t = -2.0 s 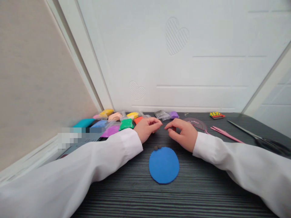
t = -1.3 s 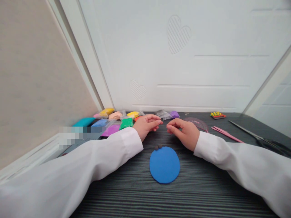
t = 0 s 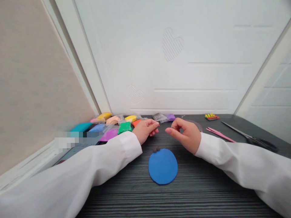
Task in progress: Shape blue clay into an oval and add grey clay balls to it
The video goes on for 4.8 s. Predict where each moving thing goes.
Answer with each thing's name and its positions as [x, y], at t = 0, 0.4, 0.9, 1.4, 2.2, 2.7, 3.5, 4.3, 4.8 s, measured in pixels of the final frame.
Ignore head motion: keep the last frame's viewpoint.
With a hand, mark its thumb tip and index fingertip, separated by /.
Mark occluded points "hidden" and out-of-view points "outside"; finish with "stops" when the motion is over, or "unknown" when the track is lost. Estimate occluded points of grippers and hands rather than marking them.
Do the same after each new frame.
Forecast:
small dark grey clay ball: hidden [198, 143] hidden hidden hidden [205, 167] hidden hidden hidden
right hand: [166, 128]/[175, 133] [203, 148]/[191, 142] [205, 176]/[203, 175] [213, 203]/[193, 161] [217, 209]/[194, 169] [213, 191]/[198, 161] [204, 197]/[188, 158] [214, 176]/[187, 156] [197, 189]/[182, 151]

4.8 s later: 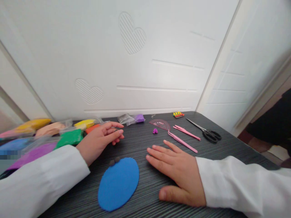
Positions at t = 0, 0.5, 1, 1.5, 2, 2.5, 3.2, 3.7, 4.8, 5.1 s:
right hand: [156, 204]/[144, 159] outside/[142, 169] [162, 216]/[144, 178] outside/[139, 187] [162, 196]/[145, 178] [166, 213]/[147, 173] outside/[121, 212] outside/[111, 216] outside/[131, 172] outside/[138, 172]

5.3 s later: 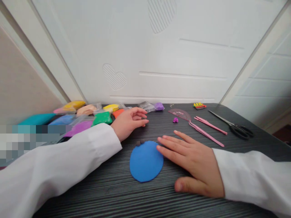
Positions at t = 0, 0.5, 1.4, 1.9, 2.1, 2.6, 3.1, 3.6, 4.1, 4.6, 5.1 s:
left hand: [150, 122]/[147, 114] [149, 123]/[147, 115] [150, 124]/[146, 118] [149, 122]/[144, 120] [149, 123]/[144, 119] [149, 122]/[146, 116] [147, 114]/[148, 116] [144, 115]/[147, 113] stops
right hand: [174, 197]/[158, 150] [177, 188]/[162, 146] [175, 207]/[156, 156] [175, 215]/[157, 161] [182, 174]/[169, 143] [178, 175]/[167, 142] [176, 176]/[164, 146] [177, 181]/[164, 149] [176, 181]/[164, 145] [174, 190]/[159, 150] [178, 206]/[159, 157]

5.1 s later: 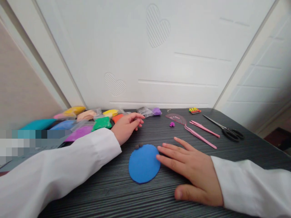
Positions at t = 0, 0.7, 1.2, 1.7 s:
right hand: [173, 203]/[156, 159] [177, 175]/[165, 145] [172, 181]/[160, 148] [205, 160]/[194, 150]

